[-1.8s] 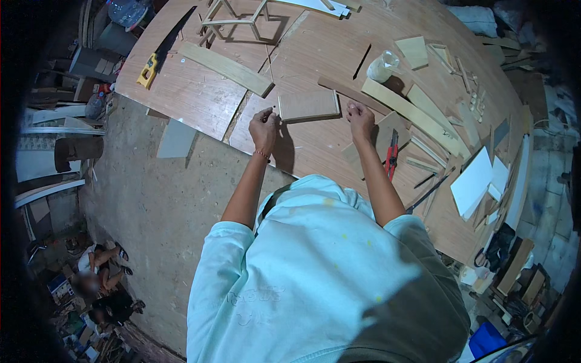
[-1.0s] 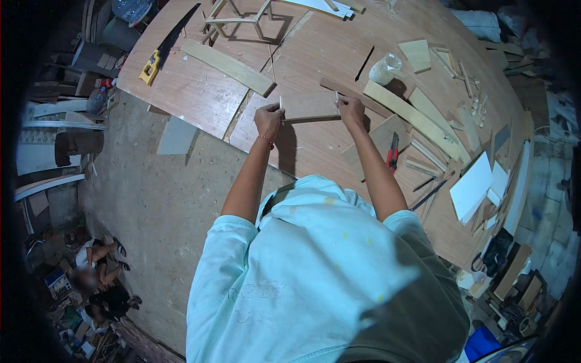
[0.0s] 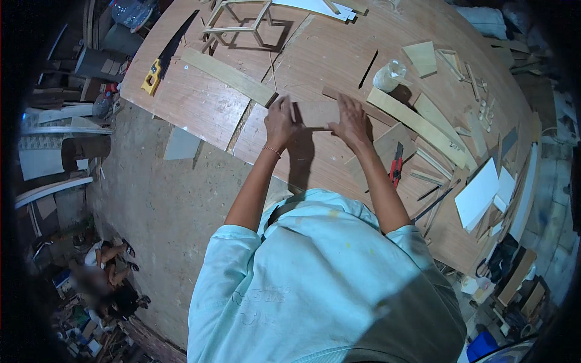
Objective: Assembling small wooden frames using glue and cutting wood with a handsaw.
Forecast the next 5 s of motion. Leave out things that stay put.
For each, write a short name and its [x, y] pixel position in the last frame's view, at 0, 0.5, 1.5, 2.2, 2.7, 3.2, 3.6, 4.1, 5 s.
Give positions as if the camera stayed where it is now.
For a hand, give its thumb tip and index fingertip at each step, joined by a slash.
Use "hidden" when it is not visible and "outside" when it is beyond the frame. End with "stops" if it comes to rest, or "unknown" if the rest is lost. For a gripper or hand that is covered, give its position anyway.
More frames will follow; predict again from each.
small rectangular wooden frame: [316, 114] [312, 103] [320, 74] stops
left hand: [298, 124]/[284, 99] [297, 118]/[297, 90] [304, 72]/[306, 69] [314, 53]/[314, 48] stops
right hand: [333, 122]/[344, 96] [332, 100]/[344, 69] [334, 75]/[337, 72] [336, 61]/[340, 58] [336, 61]/[340, 58] [338, 62]/[341, 57] [339, 61]/[342, 57] [319, 72]/[343, 52] [320, 75]/[341, 47]

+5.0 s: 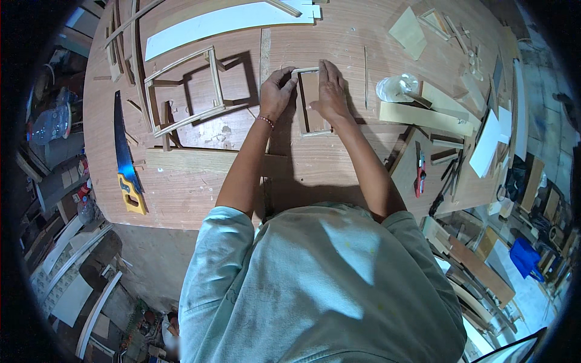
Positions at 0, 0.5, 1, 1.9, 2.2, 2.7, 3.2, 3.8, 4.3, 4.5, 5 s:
left hand: [295, 80]/[292, 70] [294, 79]/[291, 70] [295, 81]/[290, 71] [295, 80]/[290, 70] [295, 80]/[290, 71] [294, 80]/[290, 71] [293, 79]/[279, 66] [290, 98]/[289, 93] [291, 110]/[288, 101] [290, 113]/[286, 103] [321, 125]/[317, 113]
right hand: [312, 102]/[326, 61] [311, 104]/[321, 64] [311, 105]/[328, 66] [310, 104]/[326, 66] [310, 103]/[328, 66] [310, 104]/[327, 66] [311, 102]/[331, 67] [327, 101]/[334, 84] [328, 109]/[330, 96] [326, 114]/[329, 100] [327, 127]/[333, 117]

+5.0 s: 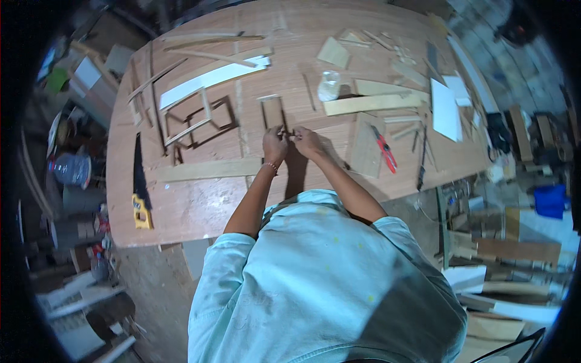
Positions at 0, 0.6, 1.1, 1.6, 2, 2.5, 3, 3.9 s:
red utility knife: [386, 152] [382, 143] [404, 126] [410, 127] stops
flat plywood board: [367, 145] [370, 144] [374, 147] [377, 158] stops
long reddish-brown wooden slat: [325, 117] [325, 117] [325, 117] [325, 117] [330, 124] [334, 131] [359, 132] [344, 156]
left hand: [285, 134]/[281, 127] [359, 152]/[351, 147] [359, 148]/[355, 148] [360, 152]/[359, 148] [351, 131]/[349, 124] [352, 134]/[350, 124] [368, 132]/[371, 128] [364, 152]/[366, 146]
right hand: [292, 137]/[296, 130] [383, 154]/[393, 144] [402, 136]/[404, 130] [384, 135]/[384, 128] [382, 140]/[383, 136] [373, 130]/[374, 120] [387, 136]/[397, 119] [386, 151]/[385, 148]

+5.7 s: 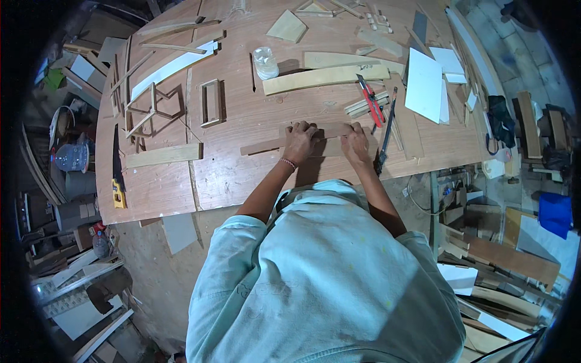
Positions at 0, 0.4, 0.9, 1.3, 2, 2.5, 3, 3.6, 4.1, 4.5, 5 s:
long reddish-brown wooden slat: [292, 141] [293, 139] [294, 138] [301, 133] [309, 129] [303, 132] stops
bundle of thin wooden sticks: [366, 103] [366, 103] [366, 103] [366, 103] [366, 103] [366, 103] [356, 99] [343, 99] [345, 102] [348, 101] [350, 100]
left hand: [317, 140]/[316, 129] [317, 140]/[318, 128] [317, 141]/[318, 130] [323, 139]/[324, 128] [350, 129]/[351, 116] [349, 121]/[349, 105] [331, 115]/[334, 100] [308, 109]/[309, 101] [316, 110]/[319, 107] [319, 112]/[322, 107] [319, 113]/[323, 110]
right hand: [343, 138]/[345, 125] [341, 137]/[342, 127] [342, 139]/[344, 128] [349, 139]/[351, 128] [367, 126]/[373, 118] [362, 123]/[374, 117] [366, 126]/[378, 125] [359, 119]/[365, 117] [348, 117]/[345, 110] stops

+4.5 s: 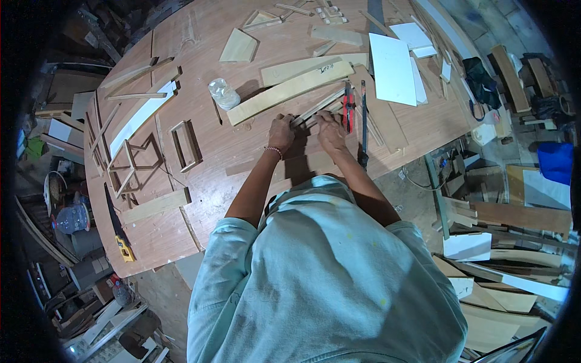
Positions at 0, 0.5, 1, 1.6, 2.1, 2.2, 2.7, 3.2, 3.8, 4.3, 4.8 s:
long reddish-brown wooden slat: [277, 154] [277, 154] [276, 157] [259, 132] stops
bundle of thin wooden sticks: [316, 109] [317, 107] [326, 114] [315, 116] [280, 151] [280, 154] [275, 160] [278, 156] [279, 154] [279, 152] [279, 148]
left hand: [290, 127]/[292, 121] [290, 128]/[293, 124] [298, 156]/[292, 136] [311, 134]/[305, 126] [279, 155]/[281, 144] [278, 158]/[281, 148] [279, 167]/[270, 149] [283, 162]/[278, 149] [281, 161]/[278, 147] [279, 155]/[280, 143] [279, 151]/[281, 139]
right hand: [322, 127]/[316, 118] [319, 126]/[319, 119] [318, 120]/[318, 121] [303, 157]/[301, 154] [323, 116]/[321, 109] [327, 112]/[324, 107] [307, 139]/[299, 133] [328, 133]/[323, 129] [328, 145]/[321, 134] [328, 159]/[330, 149] [329, 160]/[331, 146]

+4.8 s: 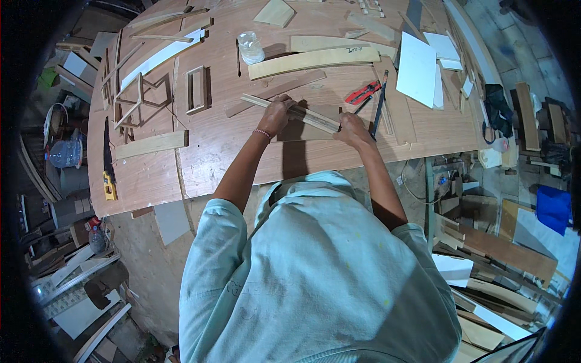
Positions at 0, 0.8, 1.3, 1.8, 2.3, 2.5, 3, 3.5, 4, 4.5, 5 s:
bundle of thin wooden sticks: [291, 112] [293, 117] [292, 118] [294, 117] [293, 120] [292, 119] [293, 118] [292, 119] [288, 120] [308, 104] [313, 102]
dark pencil: [363, 104] [360, 107] [363, 104] [352, 107] [348, 114] [347, 114] [348, 112] [347, 112] [331, 114] [322, 134] [317, 135]
left hand: [291, 115]/[296, 104] [295, 124]/[296, 110] [299, 122]/[297, 109] [291, 110]/[291, 107] [290, 122]/[293, 114] [290, 122]/[292, 114] [290, 123]/[294, 113] [287, 122]/[291, 113] [282, 124]/[292, 114] [307, 113]/[313, 101] [314, 112]/[310, 112]
right hand: [337, 136]/[342, 124] [357, 109]/[364, 108] [357, 109]/[361, 114] [347, 112]/[352, 116] [344, 120]/[351, 125] [342, 119]/[350, 124] [342, 117]/[350, 121] [341, 117]/[347, 117] [330, 129]/[336, 115] [322, 146]/[332, 141] [314, 145]/[326, 143]

